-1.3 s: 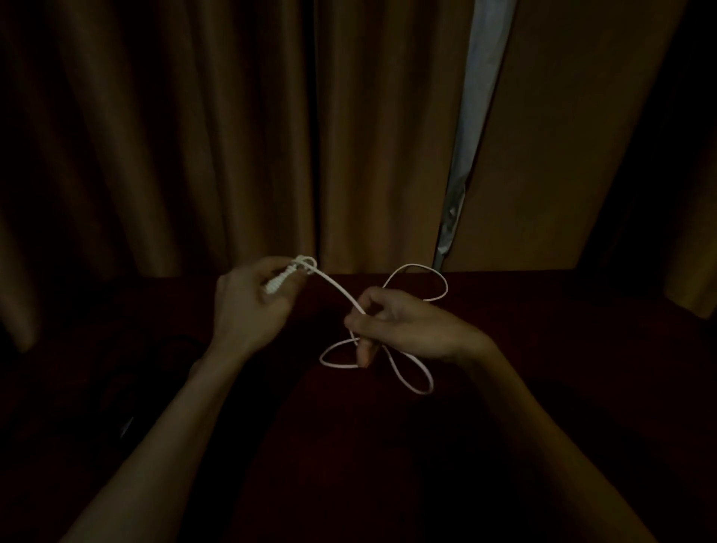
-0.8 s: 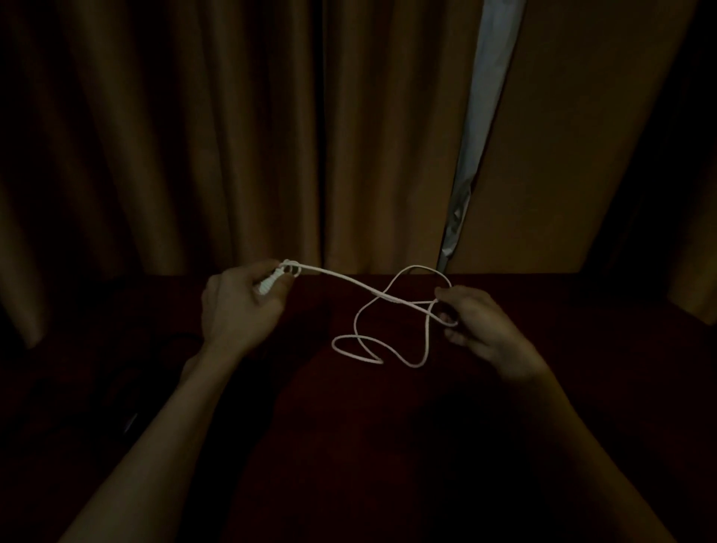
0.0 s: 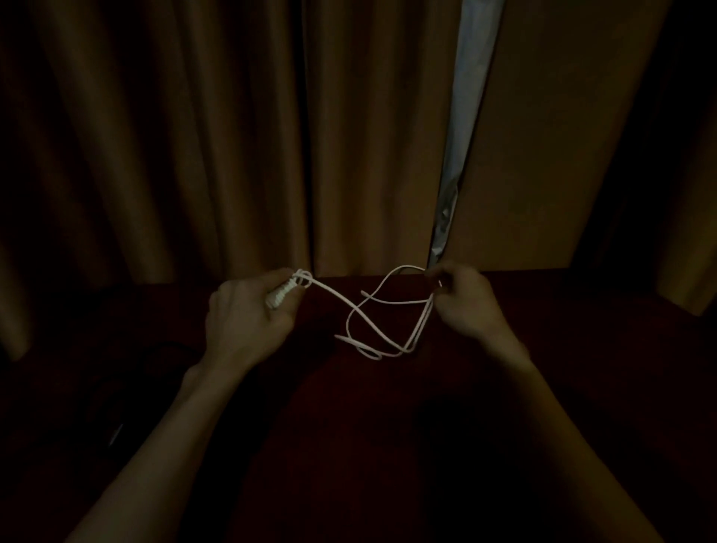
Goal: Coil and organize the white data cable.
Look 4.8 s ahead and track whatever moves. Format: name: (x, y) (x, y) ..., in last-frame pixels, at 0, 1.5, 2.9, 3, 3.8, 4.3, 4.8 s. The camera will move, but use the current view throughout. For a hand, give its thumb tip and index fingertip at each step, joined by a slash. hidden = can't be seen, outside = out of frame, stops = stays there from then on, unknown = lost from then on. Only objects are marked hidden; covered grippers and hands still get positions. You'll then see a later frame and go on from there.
white data cable: (353, 306) (362, 290) (337, 293) (341, 290) (356, 289) (339, 298) (349, 280)
left hand: (306, 279)/(299, 264) (360, 292)/(360, 301) (356, 307)/(349, 255) (360, 301)/(357, 256) (350, 288)/(358, 315) (357, 299)/(362, 265) (350, 281)/(361, 281)
right hand: (441, 290)/(423, 277) (349, 303)/(341, 293) (353, 275)/(357, 286) (353, 271)/(356, 290) (352, 296)/(344, 287) (350, 265)/(355, 303) (353, 301)/(341, 248)

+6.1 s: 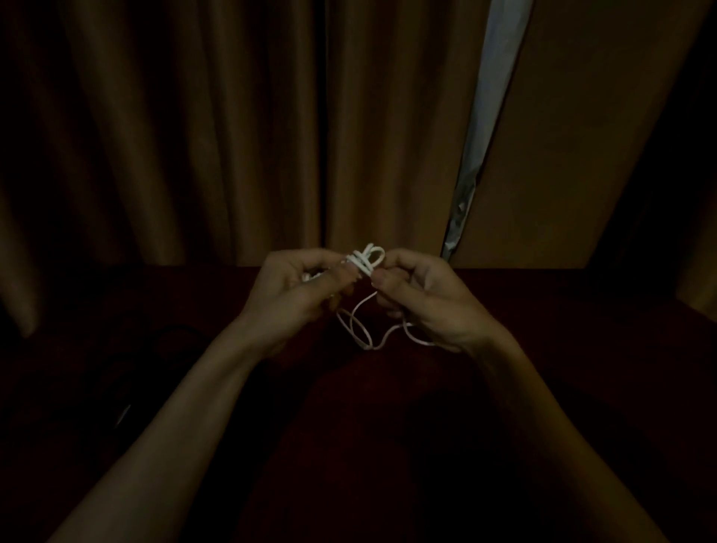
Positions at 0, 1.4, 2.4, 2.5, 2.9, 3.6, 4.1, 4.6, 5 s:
white data cable: (361, 263) (366, 259) (373, 285) (371, 282) (358, 284) (359, 284) (359, 276) (363, 287) (344, 260)
left hand: (356, 266)/(363, 270) (361, 262)/(370, 256) (365, 278)/(384, 295) (363, 271)/(377, 300) (375, 297)/(376, 251) (373, 284)/(375, 270) (357, 262)/(371, 280) (382, 301)/(379, 255) (357, 261)/(365, 243)
right hand: (370, 273)/(358, 268) (368, 273)/(356, 239) (366, 307)/(358, 267) (360, 301)/(358, 274) (369, 264)/(376, 287) (382, 285)/(360, 285) (367, 264)/(350, 234) (376, 246)/(382, 282) (380, 239)/(361, 265)

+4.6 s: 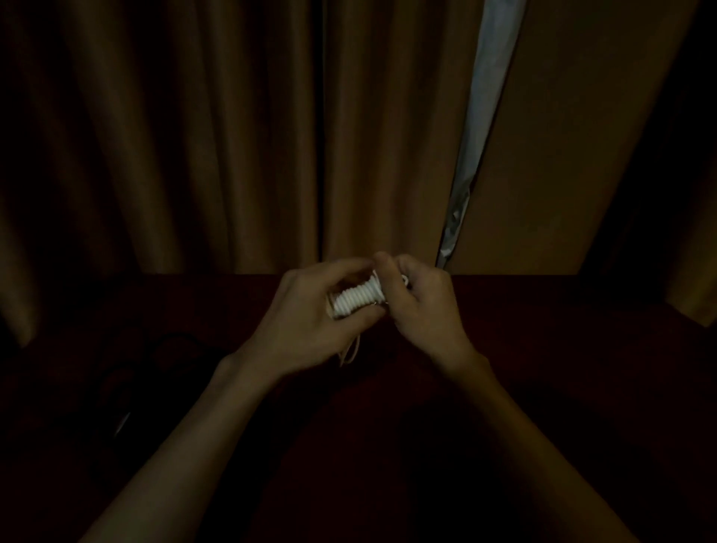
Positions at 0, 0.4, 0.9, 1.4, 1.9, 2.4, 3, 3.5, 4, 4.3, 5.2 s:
white data cable: (361, 294) (343, 269) (357, 297) (357, 286) (332, 264) (344, 292) (351, 283) (354, 285) (343, 287) (347, 283) (348, 287)
left hand: (380, 309)/(377, 263) (355, 269)/(363, 252) (357, 276)/(362, 307) (359, 297)/(369, 266) (347, 268)/(353, 248) (351, 270)/(363, 298) (366, 283)/(369, 265) (358, 267)/(371, 283) (371, 309)/(361, 248) (366, 281)/(370, 254) (363, 301)/(362, 252)
right hand: (374, 255)/(379, 290) (377, 248)/(359, 273) (358, 318)/(344, 275) (371, 258)/(380, 289) (366, 267)/(355, 286) (358, 290)/(348, 276) (371, 245)/(367, 296) (364, 297)/(352, 237) (359, 269)/(358, 288) (372, 246)/(362, 289) (364, 258)/(368, 285)

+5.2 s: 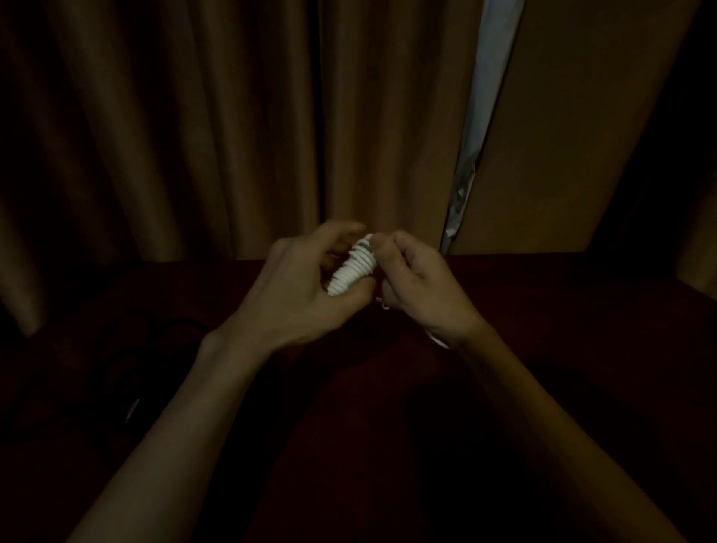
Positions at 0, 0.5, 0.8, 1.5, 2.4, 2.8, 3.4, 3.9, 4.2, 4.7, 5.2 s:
white data cable: (354, 266) (362, 258) (353, 261) (318, 248) (335, 245) (346, 277) (348, 271) (334, 257) (336, 253) (349, 252) (354, 260)
left hand: (370, 281)/(367, 230) (377, 255)/(385, 228) (381, 265)/(375, 230) (337, 247)/(335, 230) (343, 250)/(353, 239) (353, 259)/(361, 274) (374, 280)/(376, 235) (343, 257)/(336, 227) (357, 259)/(345, 229) (347, 249)/(347, 235) (374, 264)/(369, 259)
right hand: (369, 237)/(374, 265) (377, 223)/(380, 265) (371, 220)/(360, 251) (407, 261)/(422, 301) (351, 271)/(340, 256) (350, 293)/(340, 246) (362, 259)/(373, 272) (359, 253)/(337, 235) (366, 255)/(356, 235) (362, 265)/(350, 226) (352, 277)/(346, 232)

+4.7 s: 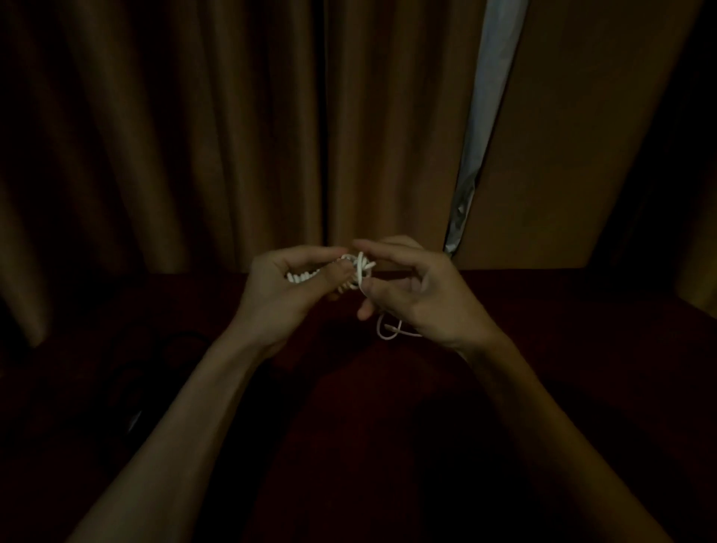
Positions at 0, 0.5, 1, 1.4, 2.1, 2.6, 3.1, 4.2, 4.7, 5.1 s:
white data cable: (351, 270) (356, 277) (334, 261) (333, 265) (303, 262) (346, 274) (363, 350) (347, 303) (343, 282) (354, 285)
left hand: (349, 267)/(349, 253) (374, 281)/(370, 276) (325, 250)/(326, 244) (324, 256)/(325, 248) (305, 257)/(301, 245) (355, 279)/(357, 255) (368, 370)/(383, 338) (355, 311)/(354, 278) (353, 293)/(354, 265) (360, 298)/(366, 276)
right hand: (363, 282)/(351, 244) (353, 294)/(348, 250) (372, 298)/(357, 281) (399, 275)/(396, 285) (399, 332)/(408, 345) (353, 312)/(339, 302) (375, 374)/(363, 371) (367, 303)/(358, 295) (365, 292)/(362, 320) (359, 308)/(356, 332)

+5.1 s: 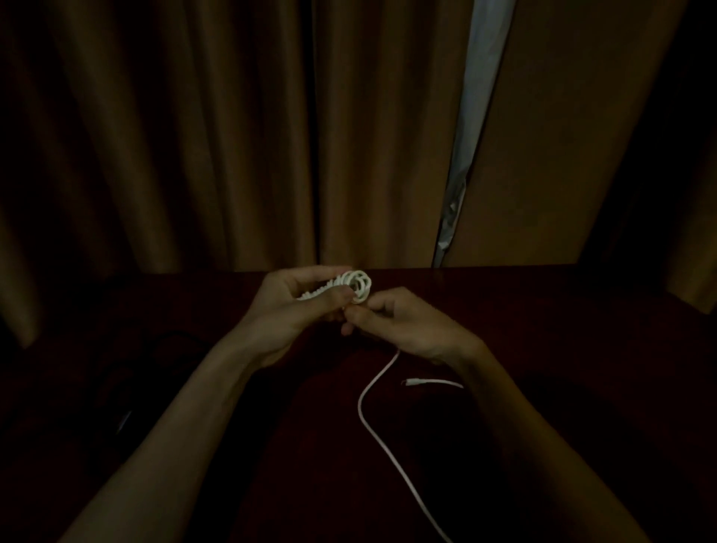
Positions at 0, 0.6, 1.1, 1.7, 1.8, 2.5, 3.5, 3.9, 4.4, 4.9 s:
white data cable: (342, 283) (352, 354) (349, 343) (327, 291) (336, 292) (344, 309) (349, 360) (337, 327) (313, 276) (313, 266)
left hand: (346, 296)/(353, 274) (353, 379)/(366, 345) (356, 367)/(363, 338) (338, 304)/(333, 272) (345, 309)/(345, 272) (355, 333)/(363, 290) (353, 387)/(364, 336) (349, 350)/(339, 318) (331, 289)/(320, 264) (333, 278)/(320, 253)
right hand: (346, 306)/(344, 330) (379, 350)/(372, 358) (369, 316)/(349, 316) (343, 333)/(346, 347) (345, 338)/(354, 347) (349, 339)/(345, 324) (357, 347)/(357, 345) (356, 310)/(346, 305) (347, 287)/(351, 301) (345, 292)/(331, 314)

